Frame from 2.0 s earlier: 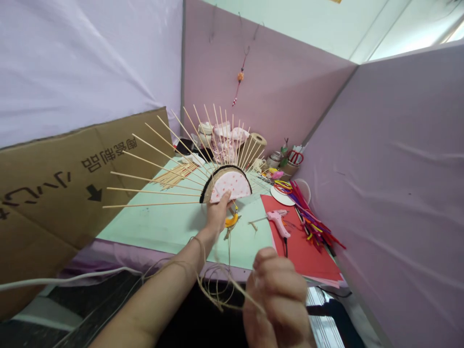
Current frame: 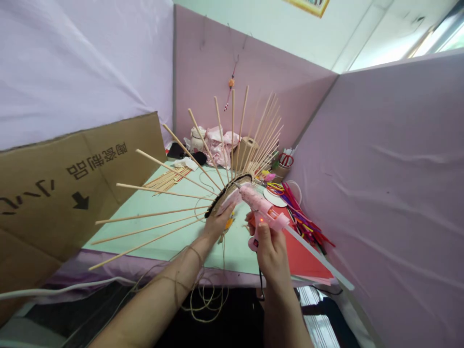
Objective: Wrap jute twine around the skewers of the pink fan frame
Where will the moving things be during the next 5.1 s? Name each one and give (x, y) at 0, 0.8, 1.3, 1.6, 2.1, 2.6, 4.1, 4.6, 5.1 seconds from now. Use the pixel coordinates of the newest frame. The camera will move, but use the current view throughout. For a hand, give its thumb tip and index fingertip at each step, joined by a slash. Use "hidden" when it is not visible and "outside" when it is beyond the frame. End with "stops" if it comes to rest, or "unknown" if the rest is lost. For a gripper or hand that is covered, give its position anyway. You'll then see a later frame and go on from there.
pink hot glue gun: (262, 209) (256, 212) (256, 213) (256, 213) (253, 215) (252, 217) (281, 218) (276, 224) (276, 224)
left hand: (250, 201)/(248, 193) (251, 201)/(248, 194) (251, 201)/(249, 194) (250, 201)/(249, 194) (249, 201)/(249, 194) (248, 203)/(248, 195) (240, 193)/(236, 188) (242, 195)/(242, 190) unknown

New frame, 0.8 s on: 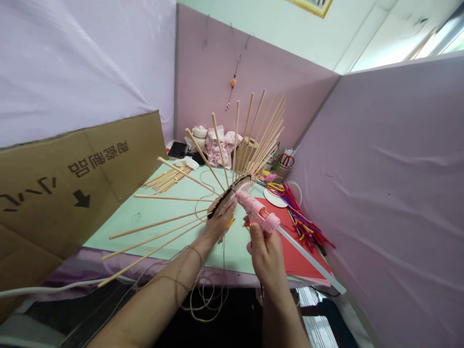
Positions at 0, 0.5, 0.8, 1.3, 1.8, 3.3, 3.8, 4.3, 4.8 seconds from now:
pink hot glue gun: (257, 212) (257, 212) (258, 213) (254, 215) (253, 217) (281, 219) (277, 224) stops
left hand: (251, 201)/(249, 194) (251, 201)/(250, 193) (251, 201)/(249, 194) (250, 201)/(249, 194) (249, 202)/(248, 194) (240, 193)/(237, 187) (243, 195)/(243, 189) unknown

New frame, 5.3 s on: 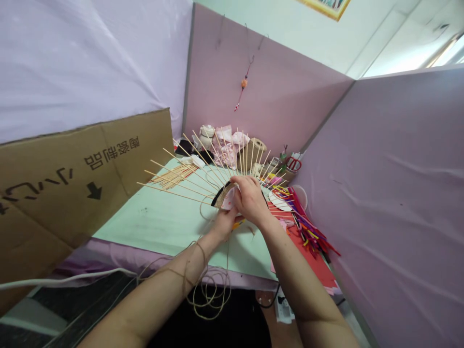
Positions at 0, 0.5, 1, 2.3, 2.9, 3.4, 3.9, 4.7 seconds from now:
left hand: (256, 200)/(252, 190) (263, 206)/(259, 196) (257, 200)/(254, 191) (257, 208)/(254, 198) (259, 203)/(259, 196) (259, 208)/(257, 195) (261, 206)/(259, 196) (263, 207)/(262, 197)
right hand: (253, 188)/(244, 178) (252, 185)/(242, 180) (255, 184)/(246, 174) (249, 192)/(239, 185) (259, 190)/(250, 180) (247, 193)/(237, 188) (259, 186)/(251, 173) (260, 191)/(252, 179)

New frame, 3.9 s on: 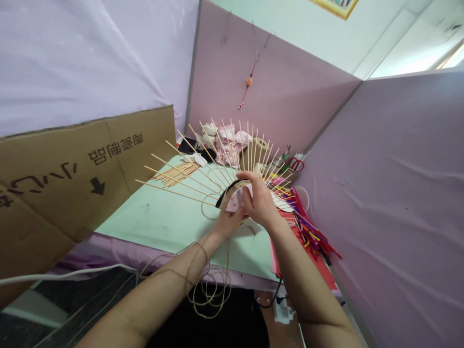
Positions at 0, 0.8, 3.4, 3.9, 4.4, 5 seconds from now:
pink fan frame with skewers: (238, 194) (238, 196) (233, 182) (235, 182) (238, 186) (242, 191)
pink hot glue gun: hidden hidden (284, 224) (307, 218) (264, 226) (255, 226)
left hand: (263, 205)/(261, 196) (265, 207)/(264, 197) (249, 193)/(246, 186) (250, 195)/(247, 188) unknown
right hand: (262, 186)/(254, 173) (263, 191)/(255, 179) (293, 226)/(305, 227) (315, 221)/(304, 220) (267, 242)/(262, 232) (260, 235)/(254, 222)

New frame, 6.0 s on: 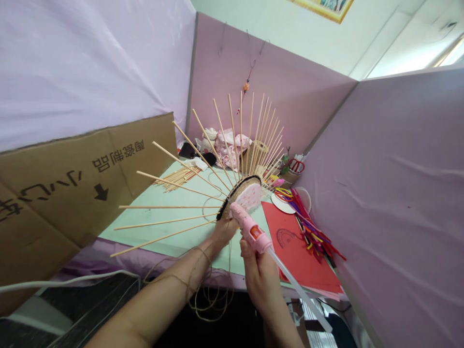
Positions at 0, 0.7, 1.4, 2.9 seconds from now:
pink hot glue gun: (250, 228) (247, 232) (245, 237) (278, 239)
right hand: (259, 238)/(254, 227) (256, 243)/(250, 231) (254, 248)/(250, 233) (287, 251)/(278, 243)

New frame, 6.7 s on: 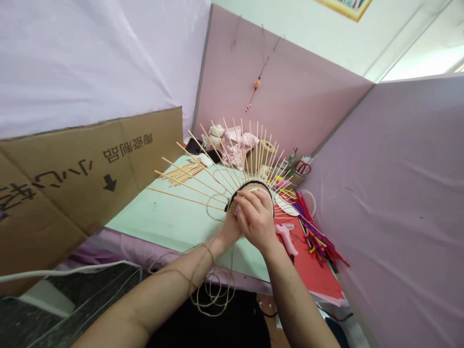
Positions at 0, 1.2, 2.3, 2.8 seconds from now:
right hand: (256, 204)/(249, 196) (251, 212)/(243, 201) (256, 209)/(250, 193) (247, 216)/(241, 200)

